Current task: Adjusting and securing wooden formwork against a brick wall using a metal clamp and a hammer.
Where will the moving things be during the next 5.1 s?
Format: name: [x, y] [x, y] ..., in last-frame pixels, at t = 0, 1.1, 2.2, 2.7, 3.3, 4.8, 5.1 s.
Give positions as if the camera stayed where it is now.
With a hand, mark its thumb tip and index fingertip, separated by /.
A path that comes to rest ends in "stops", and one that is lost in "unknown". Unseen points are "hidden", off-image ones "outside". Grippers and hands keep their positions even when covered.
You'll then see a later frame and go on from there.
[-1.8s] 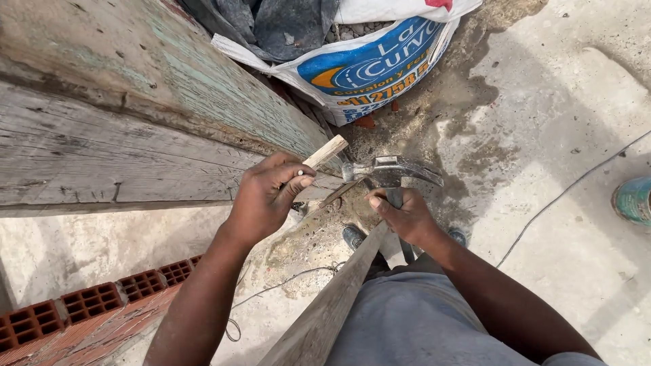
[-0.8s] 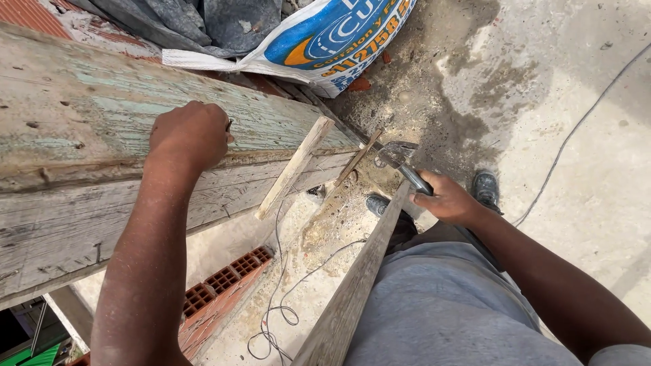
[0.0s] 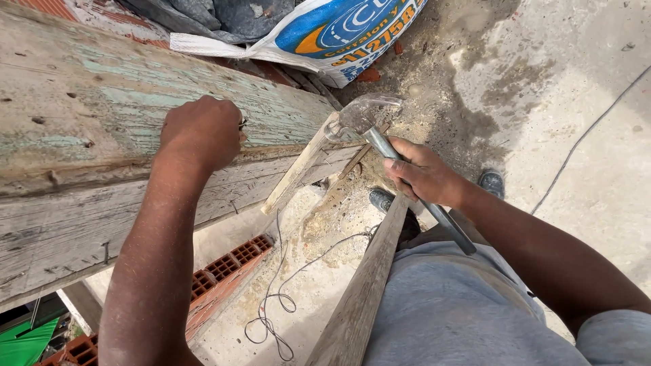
metal claw hammer: [392, 155] [333, 127] [416, 143] [388, 139] [324, 132] [409, 83] [353, 214]
steel nail: [243, 123] [247, 125] [210, 173] hidden hidden [228, 145] [228, 145]
left hand: [226, 133]/[230, 135] [224, 132]/[230, 140] [235, 170]/[239, 141] [253, 145]/[235, 146] [225, 143]/[227, 150] [180, 141]/[159, 159] [182, 128]/[159, 157]
right hand: [389, 164]/[379, 145] [327, 128]/[317, 122] [410, 150]/[405, 142] [381, 151]/[375, 157] [327, 126]/[319, 114] [416, 138]/[398, 145] [390, 208]/[387, 189]

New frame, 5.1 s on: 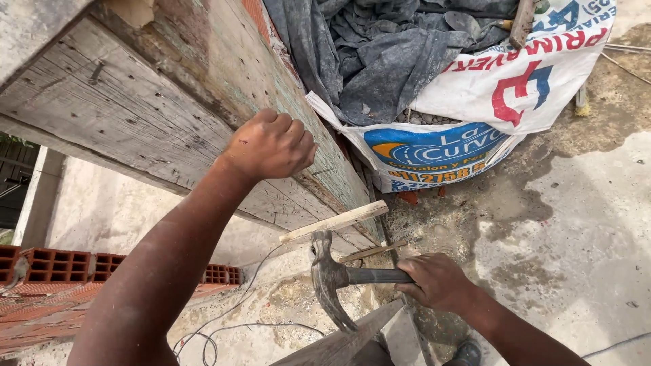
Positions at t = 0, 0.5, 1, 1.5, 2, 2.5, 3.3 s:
metal claw hammer: [364, 276] [325, 245] [450, 216] [374, 201] [572, 205] [362, 210] [445, 210]
right hand: [397, 286]/[400, 273] [356, 246]/[365, 233] [413, 239]/[409, 242] [374, 241]/[371, 243] [485, 215]/[479, 220] [372, 247]/[369, 243] [422, 238]/[424, 235]

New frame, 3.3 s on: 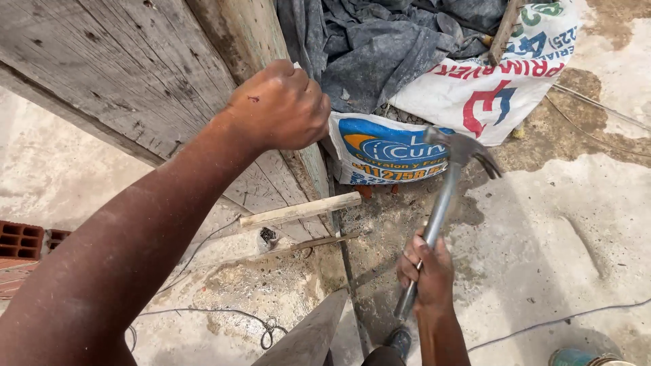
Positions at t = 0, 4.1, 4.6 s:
left hand: [328, 96]/[293, 107] outside unknown

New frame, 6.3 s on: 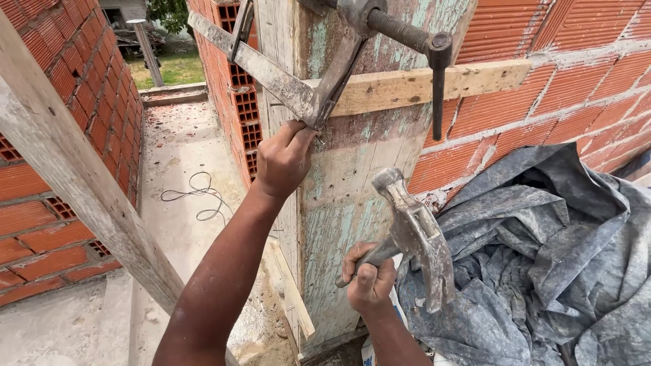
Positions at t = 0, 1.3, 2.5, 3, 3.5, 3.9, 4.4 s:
metal claw hammer: [392, 244] [405, 311] [389, 313] [387, 213] [378, 256] [363, 194] [380, 272]
steel nail: [318, 139] [315, 126] [315, 126] [315, 126] [315, 126] hidden hidden
left hand: [309, 129]/[312, 130] [315, 170]/[279, 133] [324, 191]/[281, 149] [328, 194]/[288, 157] [325, 195]/[287, 154] [325, 193]/[286, 152] [327, 198]/[288, 161]
right hand: [367, 272]/[353, 255] [373, 302]/[350, 281] [347, 261]/[348, 278] [328, 234]/[332, 256] [322, 231]/[322, 252] [323, 221]/[327, 233] [322, 225]/[320, 250]

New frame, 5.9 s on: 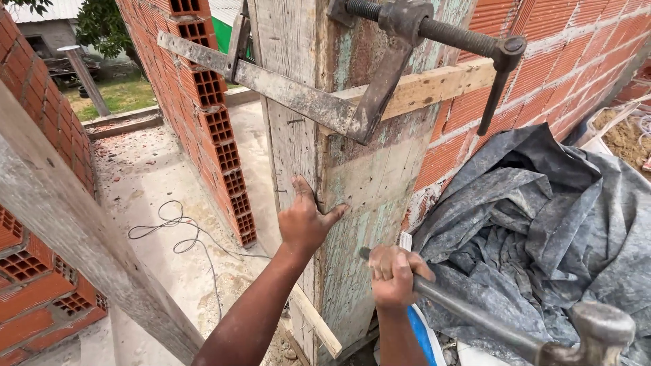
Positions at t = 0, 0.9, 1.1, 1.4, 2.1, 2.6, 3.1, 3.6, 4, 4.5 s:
metal claw hammer: [483, 322] [546, 357] [546, 356] outside stops
large metal screw clamp: [370, 112] [370, 112] [370, 112] [370, 112] [370, 112] [371, 128] [367, 113] [380, 118] [376, 114] [370, 108]
small bunch of nails: [318, 202] [459, 359] [498, 330] hidden hidden hidden hidden hidden hidden hidden
left hand: [346, 212]/[299, 176] outside/[465, 359] [504, 341]/[505, 332] [497, 313]/[512, 304] [344, 242]/[348, 225] [294, 92]/[290, 104] [306, 88]/[289, 104] [310, 87]/[298, 104] [305, 87]/[294, 105] [296, 84]/[288, 101]
right hand: [399, 257]/[397, 277] outside outside outside [486, 265]/[486, 244] [552, 75]/[523, 64] [302, 161]/[350, 163] outside [475, 145]/[463, 104] [428, 221]/[390, 174]

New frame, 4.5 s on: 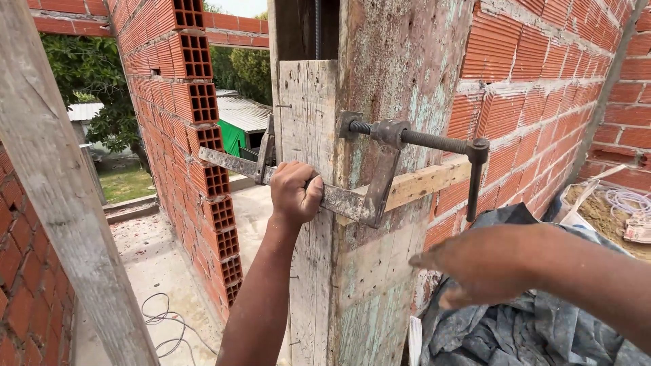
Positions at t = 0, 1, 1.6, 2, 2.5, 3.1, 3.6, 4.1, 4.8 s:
large metal screw clamp: [377, 195] [357, 198] outside outside outside outside outside outside outside
left hand: [318, 179]/[310, 192] [296, 216]/[282, 242] outside outside outside outside outside outside outside
right hand: [443, 287]/[403, 248] [461, 156]/[441, 71] [574, 341]/[523, 254] [596, 351]/[539, 331] outside outside outside outside outside

